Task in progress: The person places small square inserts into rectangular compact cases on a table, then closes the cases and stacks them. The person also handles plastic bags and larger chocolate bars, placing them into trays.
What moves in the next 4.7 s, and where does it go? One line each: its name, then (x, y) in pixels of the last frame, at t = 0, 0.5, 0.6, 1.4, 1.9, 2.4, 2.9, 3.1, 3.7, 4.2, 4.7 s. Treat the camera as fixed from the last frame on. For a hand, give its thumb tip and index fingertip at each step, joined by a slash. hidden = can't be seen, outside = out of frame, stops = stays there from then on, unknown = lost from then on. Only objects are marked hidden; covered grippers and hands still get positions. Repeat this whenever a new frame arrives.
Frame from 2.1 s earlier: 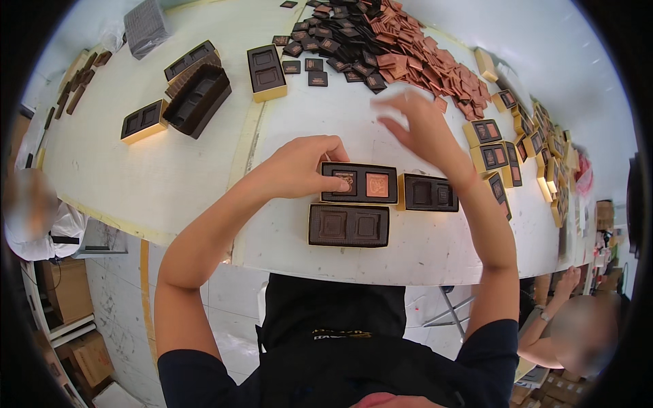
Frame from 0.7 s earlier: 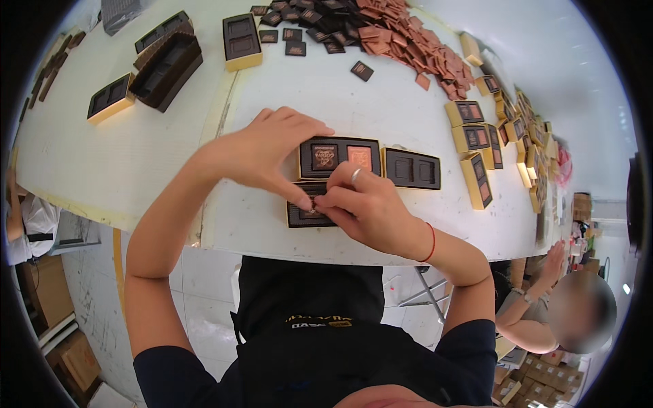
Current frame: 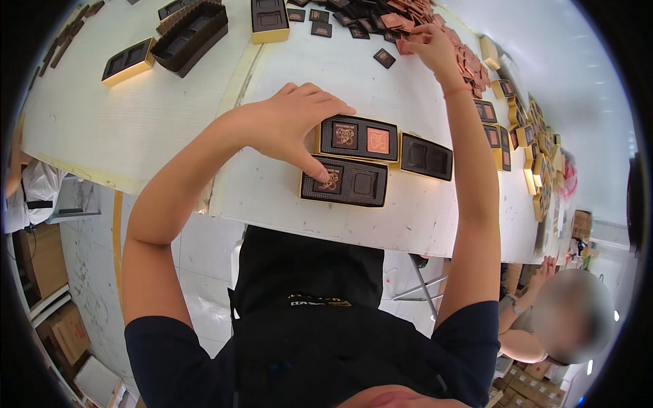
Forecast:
gold box with black two-slot tray: (344, 182) (344, 182) (344, 182) (344, 182) (344, 182) (344, 182) (344, 182) (344, 182) (344, 182) (344, 182) (329, 180)
copper square insert: (405, 46) (365, 179) (362, 189) (362, 190) (362, 190) (362, 190) (362, 190) (362, 190) (362, 190) (362, 190) (349, 185)
copper square insert: (442, 76) (442, 76) (442, 76) (436, 77) (417, 148) (416, 156) (414, 158) (415, 157) (416, 159) (416, 157) (421, 156)
dark brown square insert: (384, 58) (384, 58) (384, 58) (384, 58) (384, 58) (384, 58) (384, 58) (384, 58) (444, 132) (427, 165) (428, 178)
left hand: (316, 178)/(348, 112) (315, 179)/(348, 113) (315, 179)/(348, 114) (314, 180)/(347, 115) (388, 180)/(416, 130) (386, 170)/(409, 140) (394, 175)/(409, 158) (394, 173)/(403, 162) (394, 175)/(403, 161) (391, 173)/(403, 158) (305, 204)/(341, 124)
right hand: (403, 39)/(409, 31) (377, 184)/(368, 168) (368, 194)/(361, 177) (437, 82)/(440, 73) (419, 155)/(425, 142) (418, 164)/(419, 149) (424, 158)/(420, 150) (410, 86)/(411, 66) (457, 132)/(447, 122) (432, 177)/(434, 164) (419, 182)/(437, 153)

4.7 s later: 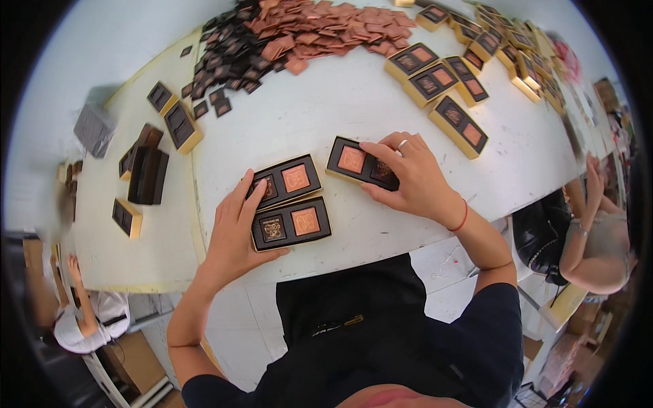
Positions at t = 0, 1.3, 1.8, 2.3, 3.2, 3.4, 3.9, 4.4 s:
gold box with black two-slot tray: (283, 183) (393, 80) stops
gold box with black two-slot tray: (290, 224) (402, 113) stops
gold box with black two-slot tray: (364, 164) (398, 52) stops
gold box with black two-slot tray: (183, 126) (297, 170) (281, 176) (269, 180) (272, 177) (271, 178) (311, 182) (362, 98)
gold box with black two-slot tray: (127, 217) (127, 217) (127, 217) (127, 217) (127, 217) (127, 217) (127, 217) (143, 235)
dark brown square insert: (271, 228) hidden (402, 88) stops
copper square insert: (305, 221) (418, 116) stops
copper square insert: hidden (300, 62) (255, 184) (258, 186) (264, 182) (267, 181) (296, 189) (313, 157)
dark brown square insert: hidden (266, 104) (266, 104) (266, 104) (304, 144) (313, 160) (340, 172) (346, 156)
left hand: (283, 251)/(266, 179) (288, 198)/(296, 173) (295, 200)/(274, 141) (291, 196)/(283, 162) (288, 196)/(283, 179) (286, 198)/(280, 183) (148, 185)/(134, 176) (150, 251)/(137, 241)
right hand: (373, 180)/(371, 142) (299, 73)/(308, 61) (288, 175)/(281, 166) (296, 163)/(289, 158) (317, 140)/(302, 133) (326, 157)/(318, 145) (360, 185)/(346, 163) (339, 126)/(323, 103)

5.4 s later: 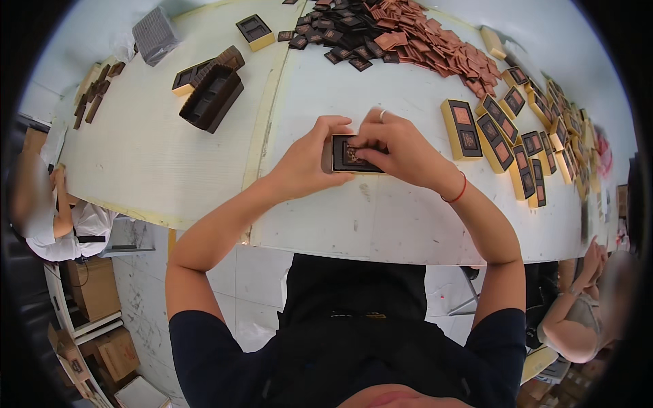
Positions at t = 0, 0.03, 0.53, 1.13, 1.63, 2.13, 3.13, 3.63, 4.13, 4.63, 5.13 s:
gold box with black two-slot tray: (359, 154) (359, 154) (371, 155) (370, 155) (369, 155) (371, 153) (371, 159) (377, 157) stops
gold box with black two-slot tray: (190, 78) (190, 78) (190, 78) (190, 78) (190, 78) (190, 78) (190, 78) (194, 73) (179, 49) (328, 117) (331, 120)
copper square insert: hidden hidden hidden (386, 48) (397, 116) (388, 149) (387, 159) (395, 157) stops
copper square insert: hidden hidden hidden hidden (387, 80) (387, 80) (387, 80) (387, 80) (390, 77) (325, 99) (319, 113)
left hand: (347, 180)/(346, 125) (347, 180)/(346, 127) (340, 175)/(349, 160) (340, 175)/(348, 160) (339, 175)/(347, 158) (341, 174)/(352, 156) (170, 69)/(165, 55) (190, 87)/(176, 71) (190, 58)/(161, 56) (323, 136)/(309, 102) (325, 144)/(313, 104)
right hand: (363, 151)/(357, 144) (364, 150)/(358, 145) (398, 65)/(393, 42) (395, 57)/(387, 52) (398, 110)/(387, 105) (397, 146)/(382, 139) (392, 187)/(391, 158) (393, 93)/(394, 73) (380, 85)/(384, 81) (332, 100)/(326, 93) (325, 108)/(319, 103)

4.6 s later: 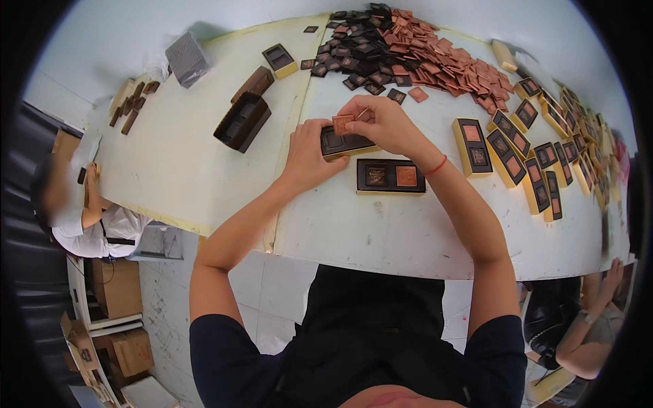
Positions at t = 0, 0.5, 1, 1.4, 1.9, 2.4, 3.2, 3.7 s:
copper square insert: (344, 124) (339, 137) (336, 142) stops
dark brown square insert: (396, 96) (396, 96) (396, 96) (398, 95) (400, 94) (364, 127) (364, 128) (363, 141)
left hand: (345, 158)/(331, 126) (346, 165)/(334, 129) (345, 165)/(334, 131) (338, 143)/(334, 131) (335, 134)/(336, 133) (338, 140)/(336, 134) (338, 141)/(337, 135) (317, 103)/(311, 89)
right hand: (350, 125)/(345, 119) (344, 132)/(339, 127) (337, 139)/(334, 133) (388, 97)/(380, 95) (399, 98)/(398, 84) (375, 126)/(363, 118) (365, 131)/(362, 126) (374, 153)/(367, 148)

